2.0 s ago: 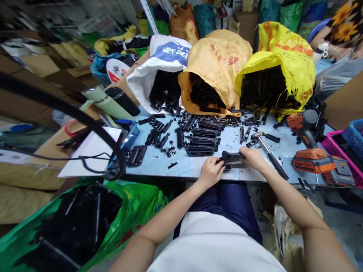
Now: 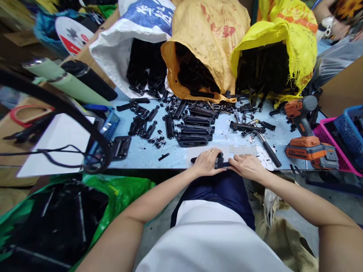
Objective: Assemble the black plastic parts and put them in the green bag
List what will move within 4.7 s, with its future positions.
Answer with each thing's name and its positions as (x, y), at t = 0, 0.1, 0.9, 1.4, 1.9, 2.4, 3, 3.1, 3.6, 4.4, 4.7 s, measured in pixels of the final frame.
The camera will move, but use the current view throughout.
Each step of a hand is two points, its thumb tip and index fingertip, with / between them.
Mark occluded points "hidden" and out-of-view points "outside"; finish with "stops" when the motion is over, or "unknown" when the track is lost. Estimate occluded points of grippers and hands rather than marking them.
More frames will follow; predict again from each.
black hinged plastic assembly: (221, 162) (221, 162) (224, 157) (212, 155) (213, 155) (213, 154) (220, 154) (220, 155) (219, 155) (215, 159) (215, 161)
hammer with black handle: (268, 147) (268, 147) (268, 147) (268, 147) (268, 147) (268, 147) (283, 124) (291, 119) (239, 167) (262, 158) (262, 158)
left hand: (226, 170)/(221, 155) (225, 168)/(221, 153) (224, 165)/(224, 151) (206, 167)/(206, 164) (198, 155)/(201, 149) (199, 155)/(200, 146) (246, 175)/(242, 153) (245, 174)/(242, 153) (247, 177)/(243, 155) (217, 167)/(214, 153) (220, 169)/(214, 155)
right hand: (228, 167)/(232, 164) (227, 166)/(230, 163) (228, 162)/(233, 160) (231, 145)/(236, 151) (220, 152)/(227, 158) (222, 153)/(227, 155) (284, 129)/(285, 131) (285, 126)/(286, 129) (248, 171)/(248, 175) (223, 161)/(225, 158) (224, 161)/(227, 158)

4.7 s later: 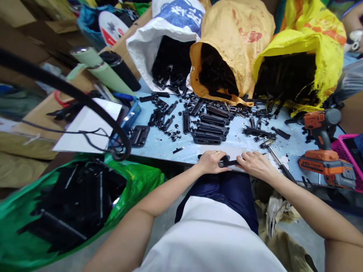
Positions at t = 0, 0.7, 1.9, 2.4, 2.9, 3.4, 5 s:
black hinged plastic assembly: (226, 162) (227, 159) (225, 159) (216, 155) (214, 156) (214, 155) (208, 146)
left hand: (231, 170)/(226, 156) (180, 136)/(183, 134) (208, 155)/(212, 155) (210, 157)/(209, 152) (214, 162)/(211, 165) (213, 161)/(210, 164) (216, 157)/(215, 141)
right hand: (236, 163)/(240, 161) (240, 137)/(240, 135) (233, 155)/(237, 158) (219, 162)/(214, 153) (214, 157)/(203, 148) (216, 157)/(206, 148) (307, 129)/(332, 123)

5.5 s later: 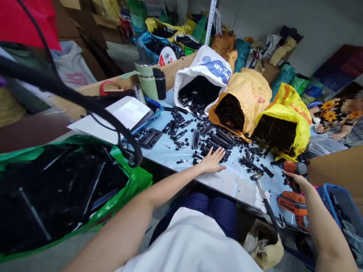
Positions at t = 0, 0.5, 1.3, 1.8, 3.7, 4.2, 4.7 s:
orange cordless drill: (295, 181) (265, 139) (231, 117) (228, 125) (254, 133) (253, 140) (247, 150)
left hand: (226, 167)/(225, 152) (238, 154)/(233, 143) (237, 155)/(232, 143) (232, 164)/(228, 152) (216, 172)/(216, 156) stops
right hand: (282, 173)/(287, 175) (255, 143)/(256, 141) (228, 130)/(229, 129) (226, 139)/(226, 138) (249, 142)/(249, 141) (246, 151)/(246, 149) (238, 159)/(238, 157)

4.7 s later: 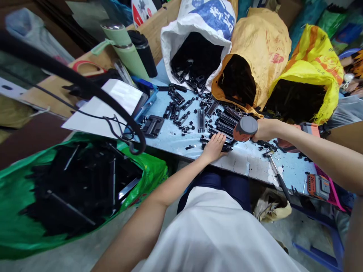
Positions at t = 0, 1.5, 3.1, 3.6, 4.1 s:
bunch of black plastic assemblies: (227, 126) (227, 126) (182, 133) (75, 176) (70, 174)
left hand: (227, 153)/(225, 137) (205, 145)/(201, 144) (167, 140)/(171, 134) unknown

